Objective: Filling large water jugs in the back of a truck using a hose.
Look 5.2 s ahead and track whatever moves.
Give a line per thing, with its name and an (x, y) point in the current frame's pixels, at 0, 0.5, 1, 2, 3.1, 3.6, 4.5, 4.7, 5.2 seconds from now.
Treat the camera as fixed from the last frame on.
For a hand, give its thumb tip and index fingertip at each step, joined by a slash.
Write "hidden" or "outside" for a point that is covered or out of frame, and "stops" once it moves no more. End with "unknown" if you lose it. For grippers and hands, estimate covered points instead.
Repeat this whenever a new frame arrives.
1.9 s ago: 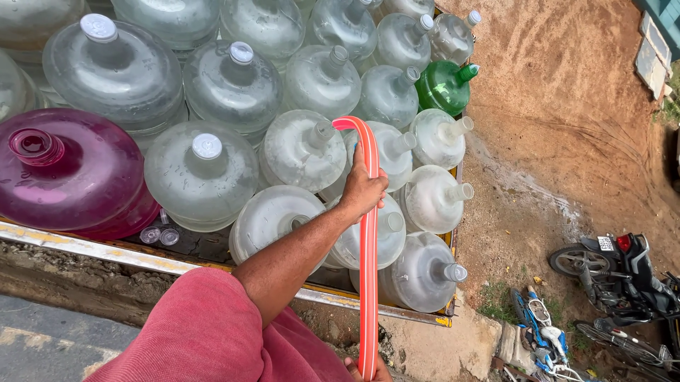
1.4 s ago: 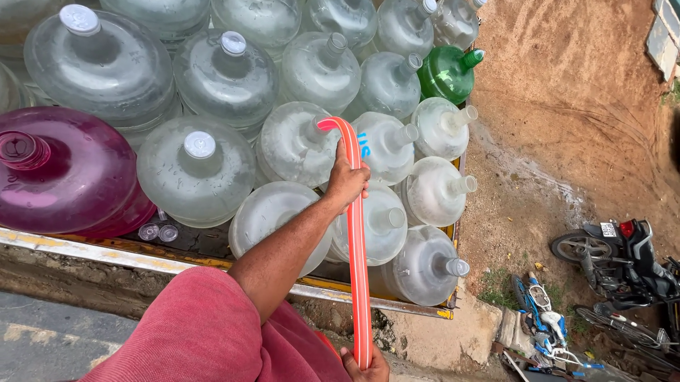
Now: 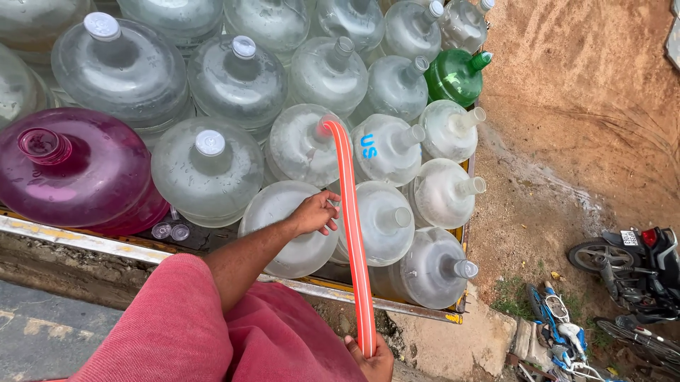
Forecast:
orange striped hose: (353, 223) (348, 225) (348, 227) (343, 221) (341, 222) (344, 222) (343, 222) (343, 222) (340, 227)
left hand: (338, 209)/(338, 200) (318, 134)/(337, 144) (321, 122)/(345, 135) (324, 120)/(347, 136) (325, 124)/(347, 137) (330, 123)/(351, 138) (333, 136)/(352, 154) (333, 150)/(349, 168) (354, 160)/(327, 136)
right hand: (349, 339)/(358, 336) (354, 351)/(363, 344) (349, 358)/(358, 351) (339, 346)/(350, 353) (333, 353)/(343, 357) (334, 351)/(344, 355) (331, 349)/(341, 349) (330, 347)/(340, 348) (332, 355)/(341, 353)

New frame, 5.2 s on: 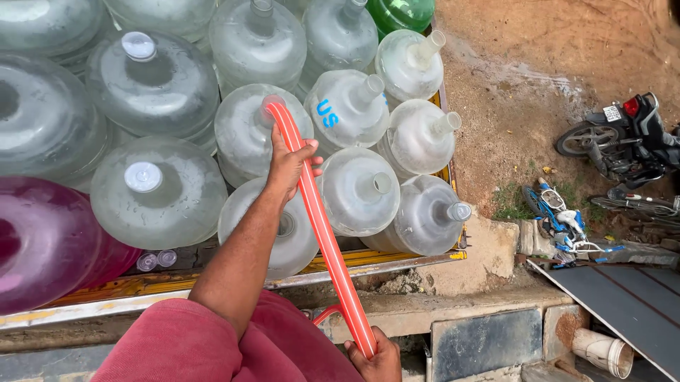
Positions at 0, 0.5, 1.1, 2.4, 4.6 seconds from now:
orange striped hose: (319, 218) (319, 217) (318, 214) (352, 210) (327, 194)
left hand: (311, 142)/(276, 121) (318, 150)/(279, 115) (315, 148)/(279, 115) (336, 146)/(283, 111) (287, 244)/(298, 205)
right hand: (347, 345)/(356, 339) (341, 344)/(349, 341) (338, 342)/(346, 334) (384, 335)/(391, 329) (356, 290)/(362, 276)

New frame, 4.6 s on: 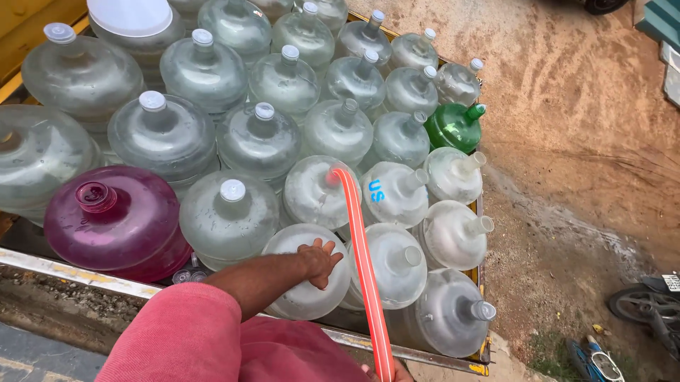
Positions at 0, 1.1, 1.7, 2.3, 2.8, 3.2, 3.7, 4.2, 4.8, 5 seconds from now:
right hand: (371, 367)/(380, 354) (354, 365)/(362, 368) (354, 364)/(364, 359) (353, 366)/(360, 365) stops

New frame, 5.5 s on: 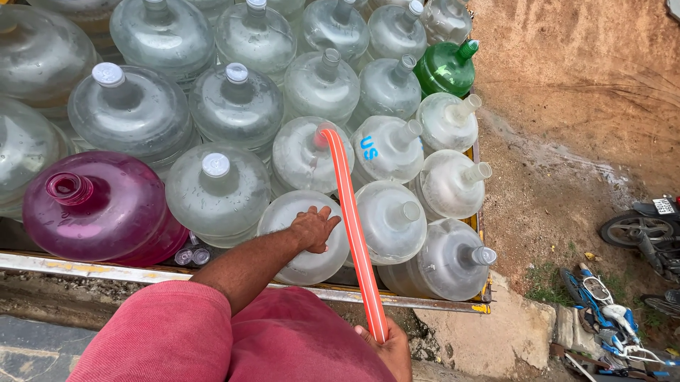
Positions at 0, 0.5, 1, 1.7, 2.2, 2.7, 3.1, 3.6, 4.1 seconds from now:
orange striped hose: (353, 223) (353, 222) (352, 222) (351, 224) (352, 224) (355, 225) (355, 219) (376, 210) (387, 204)
left hand: (324, 251)/(335, 220) (325, 251)/(336, 219) (324, 250)/(336, 220) (324, 250)/(337, 218) (325, 249)/(336, 218) (324, 204)/(323, 188) (305, 140)/(333, 121) (325, 125)/(341, 120) (333, 113)/(351, 107)
right hand: (357, 328)/(365, 327) (357, 327)/(365, 326) (356, 328)/(364, 325) (356, 326)/(363, 328) (357, 324)/(364, 325) (368, 329)/(376, 331) (369, 321)/(377, 320) (391, 316)/(398, 317) (399, 321)/(407, 326)

